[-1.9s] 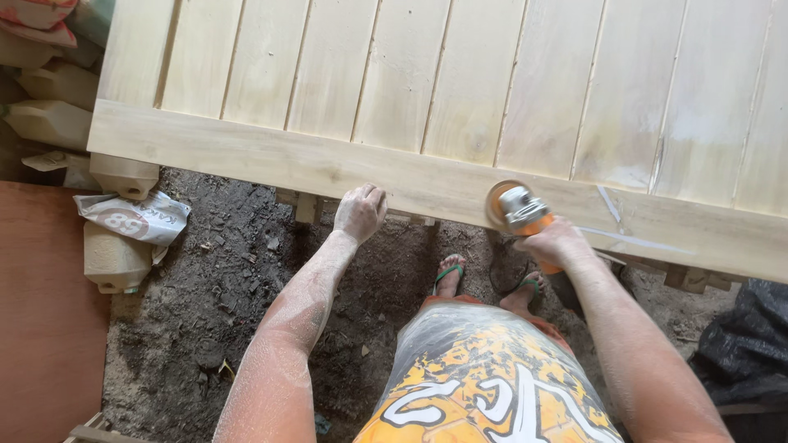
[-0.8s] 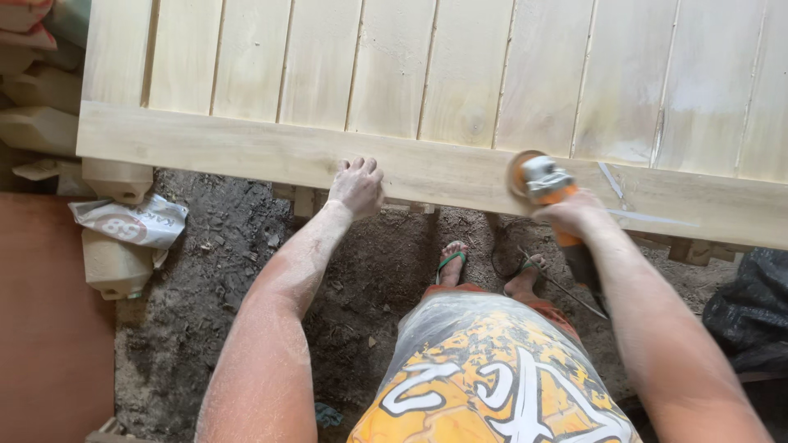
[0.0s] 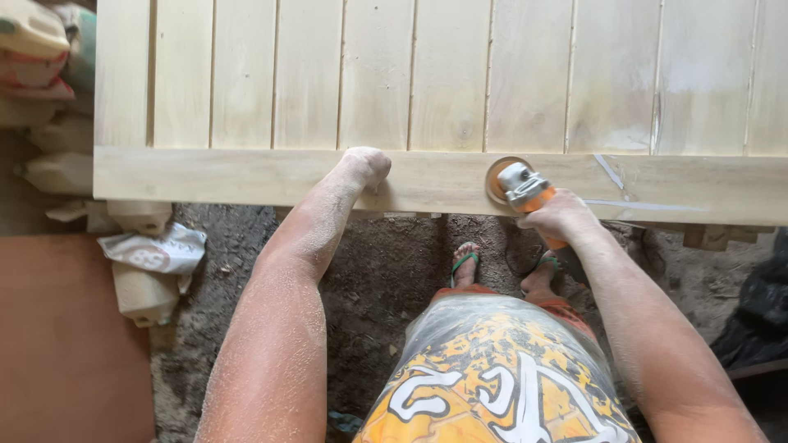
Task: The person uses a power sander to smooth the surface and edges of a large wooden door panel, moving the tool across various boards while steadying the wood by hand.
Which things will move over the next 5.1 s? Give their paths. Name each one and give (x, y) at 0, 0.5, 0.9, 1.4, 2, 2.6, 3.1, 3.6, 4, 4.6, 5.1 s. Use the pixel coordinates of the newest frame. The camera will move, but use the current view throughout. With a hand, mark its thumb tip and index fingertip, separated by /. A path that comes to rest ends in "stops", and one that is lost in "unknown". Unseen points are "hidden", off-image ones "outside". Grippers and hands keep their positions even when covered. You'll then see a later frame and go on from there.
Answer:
orange angle grinder with sanding disc: (537, 203) (668, 200) (550, 196) (575, 202) (582, 203) (752, 206) (690, 215) (483, 210) (570, 223) (538, 230) (533, 219)
left hand: (373, 196)/(371, 187) (370, 186)/(366, 184) (363, 193)/(354, 190) (371, 195)/(355, 180) (371, 188)/(366, 186) (370, 204)/(364, 203) (373, 207)/(369, 196) (369, 208)/(369, 194) (369, 213)/(370, 201) (361, 217)/(366, 198) (371, 218)/(369, 198)
right hand: (523, 226)/(546, 213) (631, 212)/(657, 213) (533, 220)/(556, 205) (563, 224)/(588, 213) (565, 227)/(587, 216) (719, 218)/(735, 213) (661, 238)/(689, 216) (484, 236)/(498, 220) (540, 237)/(566, 227) (510, 242)/(540, 239) (504, 229)/(534, 228)

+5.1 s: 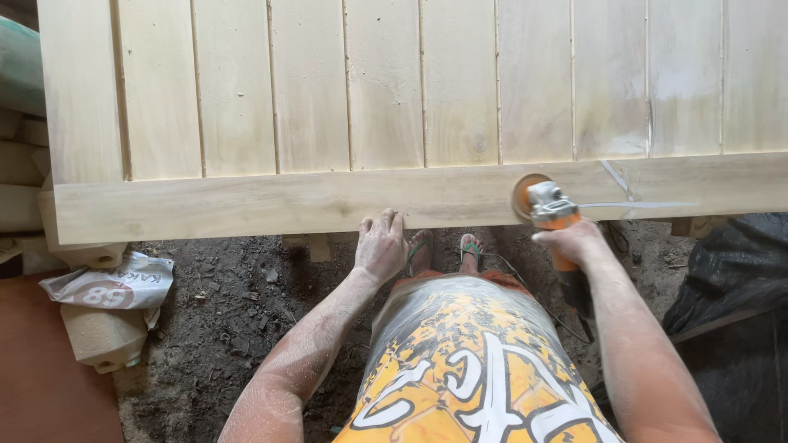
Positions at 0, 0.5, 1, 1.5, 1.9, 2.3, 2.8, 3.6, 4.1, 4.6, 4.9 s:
orange angle grinder with sanding disc: (560, 225) (672, 232) (642, 218) (628, 211) (670, 219) (590, 213) (602, 219) (513, 201) (606, 201) (647, 211) (541, 221)
left hand: (401, 235)/(396, 215) (402, 228)/(396, 223) (400, 245)/(389, 218) (391, 228)/(388, 214) (393, 223)/(392, 214) (396, 218)/(393, 215) (388, 238)/(386, 218) (397, 235)/(391, 225) stops
right hand: (535, 237)/(559, 232) (648, 237)/(657, 231) (617, 233)/(639, 223) (605, 226)/(625, 219) (643, 230)/(658, 224) (567, 231)/(590, 221) (577, 236)/(605, 226) (501, 222)/(523, 209) (586, 215)/(604, 199) (620, 220)/(625, 206) (527, 243)/(541, 226)

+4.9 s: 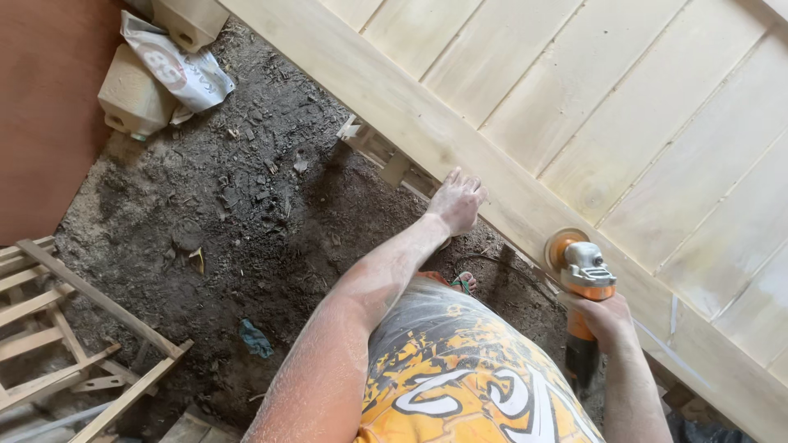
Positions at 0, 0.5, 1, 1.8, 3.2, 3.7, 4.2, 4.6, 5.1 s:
orange angle grinder with sanding disc: (587, 293) (573, 285) (499, 305) (390, 334) (328, 224) (251, 180) (219, 179) (236, 164) (254, 156)
left hand: (470, 201)/(479, 192) (344, 303)/(342, 308) (371, 371)/(368, 364) (391, 378)/(393, 378) (336, 242)/(328, 235) (268, 201)/(270, 200) (228, 182)/(227, 184) (246, 161)/(248, 165) (260, 152)/(266, 157)
right hand: (562, 299)/(581, 296) (555, 291)/(557, 272) (491, 315)/(486, 288) (380, 327)/(379, 325) (307, 225)/(321, 223) (226, 184)/(250, 185) (241, 173)/(256, 173) (335, 133)/(344, 132) (348, 119)/(352, 115)

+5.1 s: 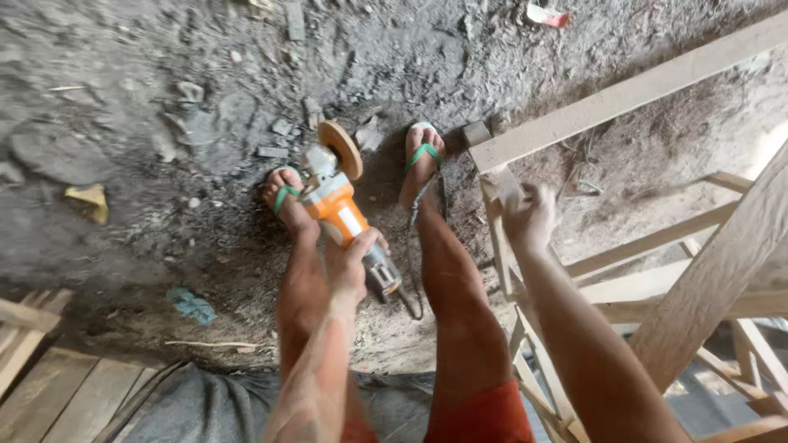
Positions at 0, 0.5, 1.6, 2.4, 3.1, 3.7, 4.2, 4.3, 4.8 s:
orange angle grinder with sanding disc: (341, 215) (243, 190) (287, 251) outside outside outside outside outside outside
small metal hand tool: hidden hidden (563, 199) outside outside outside outside outside outside
left hand: (369, 234)/(367, 231) (276, 218)/(274, 200) (323, 279)/(304, 276) outside outside outside outside outside outside
right hand: (516, 197)/(524, 191) (417, 131)/(415, 133) (598, 165)/(569, 177) outside outside outside outside outside outside

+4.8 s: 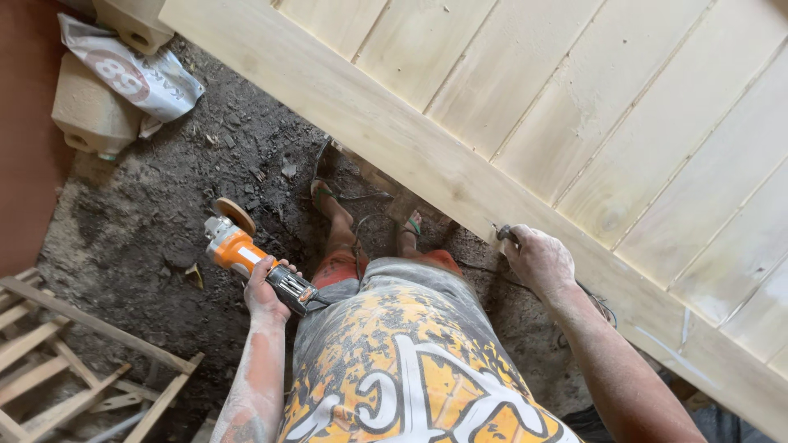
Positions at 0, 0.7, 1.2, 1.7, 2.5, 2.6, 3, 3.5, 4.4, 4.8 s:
orange angle grinder with sanding disc: (245, 256) (234, 257) (232, 261) (232, 237) (235, 245) (235, 246) (234, 248) (239, 246) stops
small metal hand tool: (507, 235) (511, 227) (505, 233) (486, 219) (501, 224) stops
left hand: (268, 256)/(274, 257) (260, 264)/(264, 261) (255, 262)/(263, 262) (253, 244)/(260, 244) (258, 253)/(265, 252) (258, 252)/(263, 251) (256, 254)/(262, 253) (260, 251)/(267, 251) stops
right hand: (507, 239)/(512, 234) (511, 235)/(522, 237) (505, 235)/(517, 243) (483, 215)/(486, 222) (500, 227)/(509, 231) (501, 227)/(510, 231) (500, 222)/(508, 228) (497, 225)/(506, 227) (498, 226)/(510, 231) (493, 227)/(501, 239)

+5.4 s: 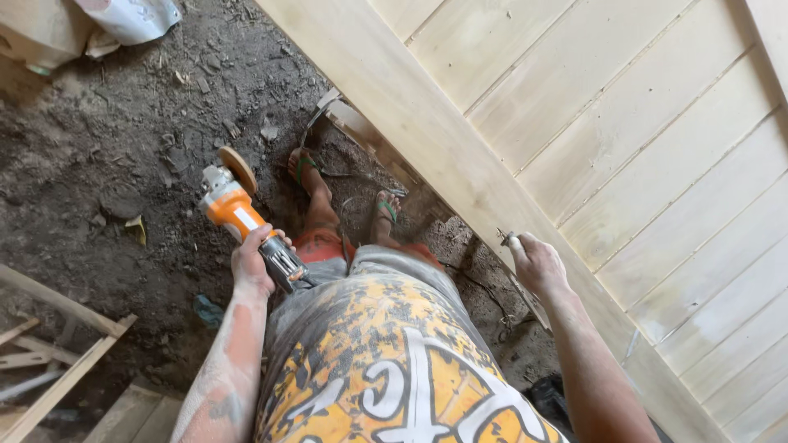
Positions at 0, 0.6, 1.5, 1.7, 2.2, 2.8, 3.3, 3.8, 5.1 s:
orange angle grinder with sanding disc: (240, 215) (234, 224) (240, 230) (244, 217) (243, 221) (242, 216) (243, 232) (251, 224) (253, 217)
small metal hand tool: (510, 239) (504, 234) (517, 242) (507, 231) (504, 233) (503, 226) (537, 271) (507, 233) (515, 252)
left hand: (265, 222)/(270, 223) (260, 235)/(262, 232) (266, 245)/(273, 245) (270, 231)/(274, 232) (268, 232)/(269, 230) (270, 229)/(275, 230) (267, 233)/(272, 235) (276, 232)/(276, 230) (276, 230)/(277, 228)
right hand: (514, 238)/(515, 248) (509, 231)/(510, 244) (522, 246)/(525, 246) (512, 232)/(513, 241) (508, 228)/(508, 239) (506, 226)/(509, 238) (534, 257)/(541, 266) (510, 235)/(514, 246) (520, 259)/(521, 261)

